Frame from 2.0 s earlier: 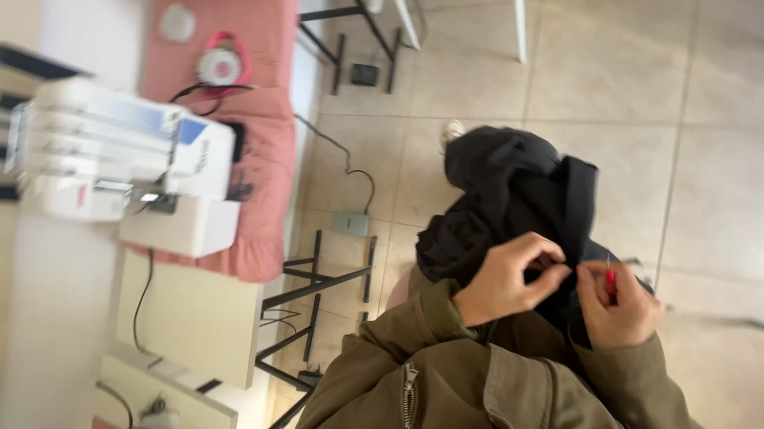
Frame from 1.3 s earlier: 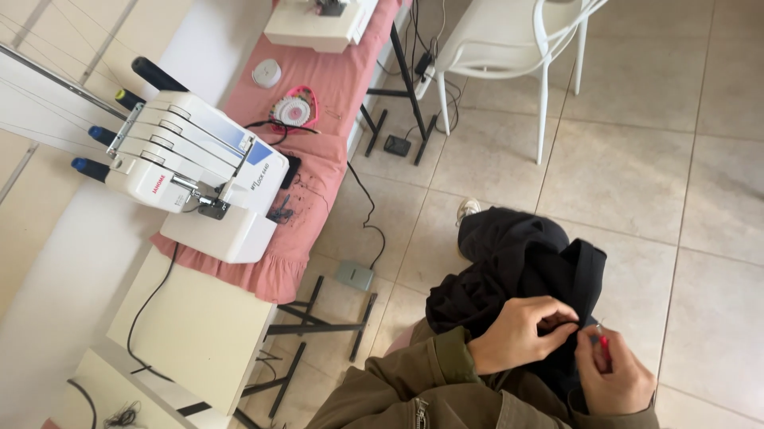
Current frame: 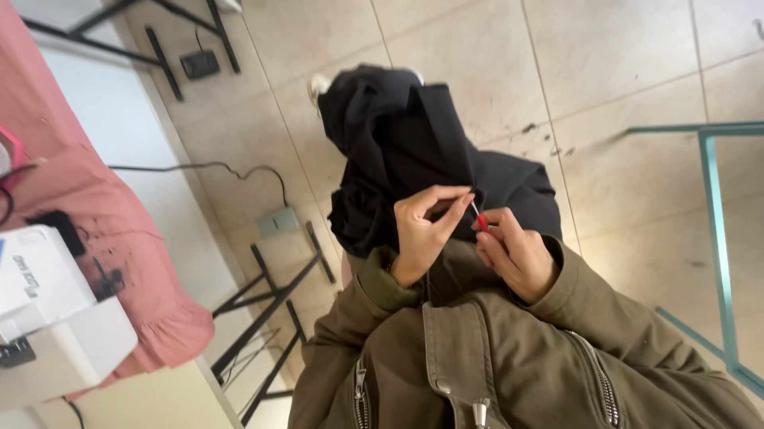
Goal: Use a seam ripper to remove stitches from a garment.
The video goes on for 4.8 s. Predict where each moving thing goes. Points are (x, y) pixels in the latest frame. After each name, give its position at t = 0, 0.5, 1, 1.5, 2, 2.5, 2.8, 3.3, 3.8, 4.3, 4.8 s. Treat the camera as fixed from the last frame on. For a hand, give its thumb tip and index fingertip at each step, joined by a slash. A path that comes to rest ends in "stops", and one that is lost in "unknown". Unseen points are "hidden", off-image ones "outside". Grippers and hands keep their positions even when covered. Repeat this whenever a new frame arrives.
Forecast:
red seam ripper: (481, 220) (487, 215) (485, 214) (485, 215) (484, 211) (523, 194) (507, 190) (487, 204) (505, 195) (476, 217) (479, 211)
left hand: (467, 195)/(466, 187) (470, 193)/(470, 185) (466, 194)/(467, 187) (466, 194)/(466, 188) (470, 197)/(470, 190) (471, 201)/(470, 195) (463, 201)/(461, 194) (453, 199)/(450, 190) (457, 197)/(455, 191) (456, 198)/(458, 191) (465, 202)/(466, 195)
right hand: (485, 236)/(483, 224) (490, 231)/(485, 218) (490, 228)/(484, 215) (490, 228)/(483, 217) (491, 221)/(483, 214) (520, 203)/(517, 196) (482, 195)/(489, 191) (466, 205)/(472, 197) (501, 205)/(493, 194) (476, 228)/(473, 222) (483, 220)/(476, 221)

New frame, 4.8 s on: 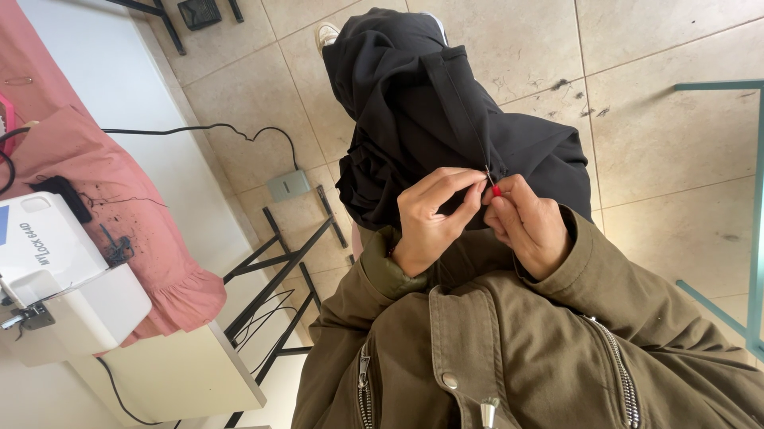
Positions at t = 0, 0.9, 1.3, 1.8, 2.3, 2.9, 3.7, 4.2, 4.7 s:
red seam ripper: (495, 189) (522, 183) (521, 199) (513, 206) (508, 206) (509, 211) (513, 210) (510, 211) (506, 207)
left hand: (480, 180)/(481, 172) (470, 183)/(475, 183) (482, 186)/(485, 177) (487, 199)/(493, 194) (486, 201)/(492, 197) (488, 204)/(491, 197) (489, 207)/(491, 198) (491, 206)/(493, 197) (491, 209)/(489, 203)
right hand: (499, 200)/(491, 200) (505, 193)/(507, 188) (530, 209)/(519, 211) (522, 217)/(515, 218) (518, 217)/(510, 215) (521, 219)/(512, 221) (524, 216)/(514, 220) (519, 222)/(512, 215) (516, 215)/(509, 214)

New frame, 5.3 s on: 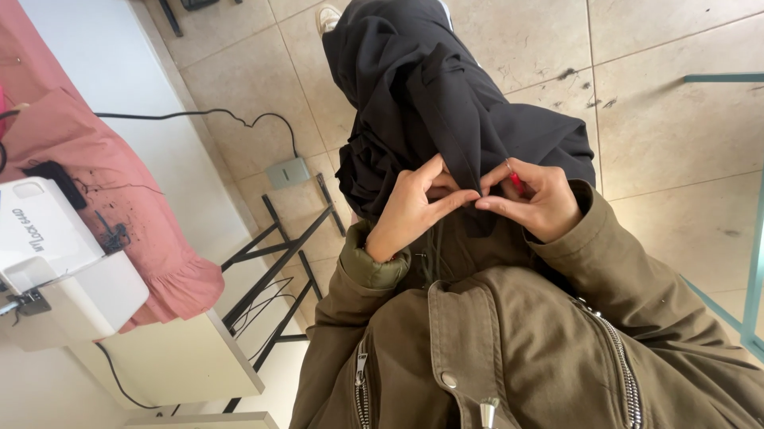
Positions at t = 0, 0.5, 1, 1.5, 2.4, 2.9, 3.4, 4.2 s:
red seam ripper: (514, 179) (519, 176) (523, 177) (520, 197) (494, 213) (488, 212) (487, 213) (502, 209)
left hand: (474, 196)/(470, 167) (471, 194)/(458, 189) (474, 186)/(468, 179) (483, 195)/(474, 190) (472, 210)/(458, 206) (473, 212)/(460, 208) (464, 191)/(467, 160) (479, 199)/(488, 190)
right hand: (483, 204)/(488, 190) (488, 186)/(495, 183) (496, 193)/(505, 181) (532, 220)/(546, 200) (514, 231)/(518, 219) (505, 230)/(509, 219) (501, 229)/(512, 215) (522, 229)/(516, 214)

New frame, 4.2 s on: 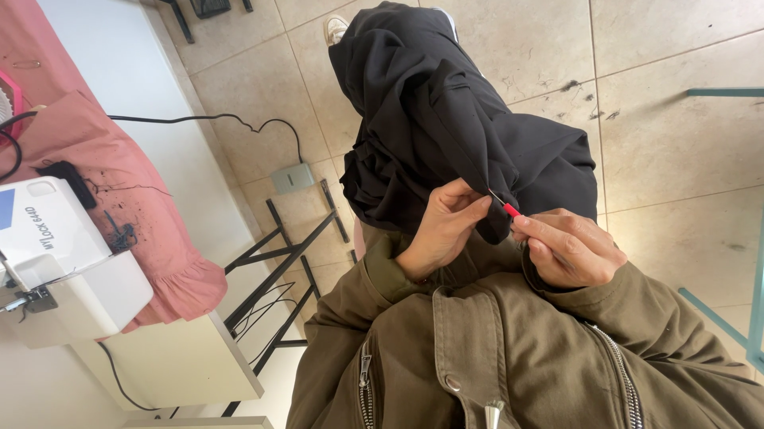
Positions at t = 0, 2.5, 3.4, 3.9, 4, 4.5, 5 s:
black garment: (442, 125) (414, 139) (443, 131) (450, 130) stops
red seam ripper: (510, 210) (519, 163) (507, 221) (514, 218) (520, 211) (520, 200) (507, 193)
left hand: (486, 201)/(495, 192) (489, 178)/(488, 182) (488, 212)/(489, 205) (502, 217)/(502, 210) (508, 228)/(498, 220) (504, 227)/(489, 217) (490, 184)/(489, 177)
right hand: (529, 230)/(523, 214) (522, 167)/(515, 172) (521, 224)/(509, 245) (527, 219)/(520, 242) (532, 214)/(523, 237) (531, 202)/(524, 225) (522, 192)/(511, 217)

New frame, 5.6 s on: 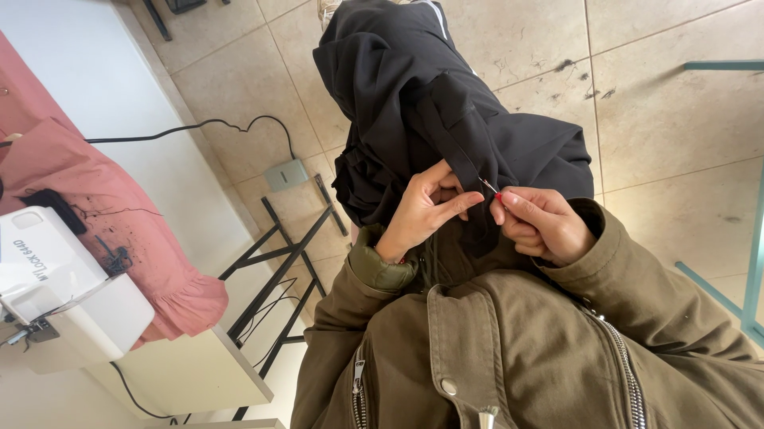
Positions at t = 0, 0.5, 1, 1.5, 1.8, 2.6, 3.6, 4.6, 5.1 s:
black garment: (436, 125) (437, 125) (438, 123) (439, 124) (439, 124) (436, 123) (389, 150) (394, 152) (424, 124)
red seam ripper: (499, 197) (499, 194) (490, 191) (496, 190) (502, 181) (480, 181) (479, 162) (486, 154) (491, 179)
left hand: (478, 198)/(478, 180) (482, 203)/(483, 180) (475, 178)/(477, 184) (480, 193)/(474, 196) (488, 211)/(467, 209) (459, 168)/(451, 182) (453, 183)/(452, 187) (460, 170)/(462, 170) (469, 169)/(466, 179)
right hand: (511, 195)/(503, 220) (511, 190)/(505, 218) (502, 191)/(496, 216) (510, 187)/(506, 214) (515, 179)/(511, 206) (492, 180)/(488, 205) (492, 156)/(489, 174) (496, 149)/(487, 166) (504, 175)/(498, 198)

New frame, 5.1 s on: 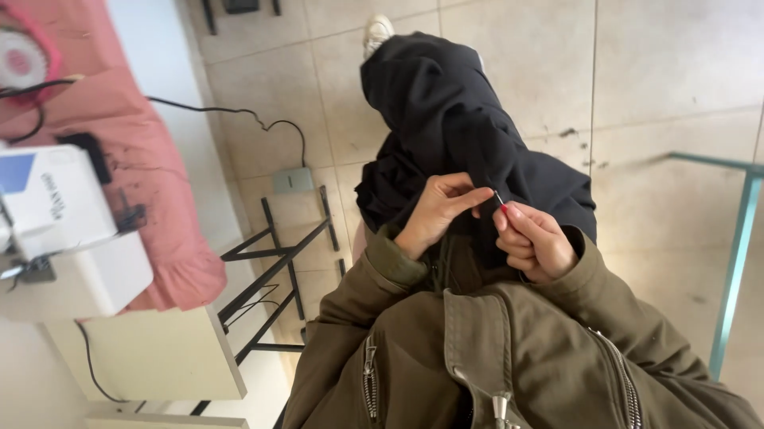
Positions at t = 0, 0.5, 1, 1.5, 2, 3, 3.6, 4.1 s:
red seam ripper: (504, 209) (503, 213) (502, 217) (535, 186) (526, 204) (541, 206) (536, 212) (518, 155)
left hand: (486, 195)/(482, 204) (489, 203)/(493, 199) (487, 210)/(488, 207) (484, 202)/(489, 181) (494, 210)/(474, 196) (474, 193)/(473, 191) (469, 199)/(467, 182) (465, 188)/(470, 164)
right hand: (516, 207)/(508, 226) (513, 214)/(506, 236) (516, 217)/(511, 236) (510, 197)/(514, 186) (494, 204)/(493, 200) (510, 202)/(514, 197) (499, 211)/(505, 208) (483, 180)/(480, 157)

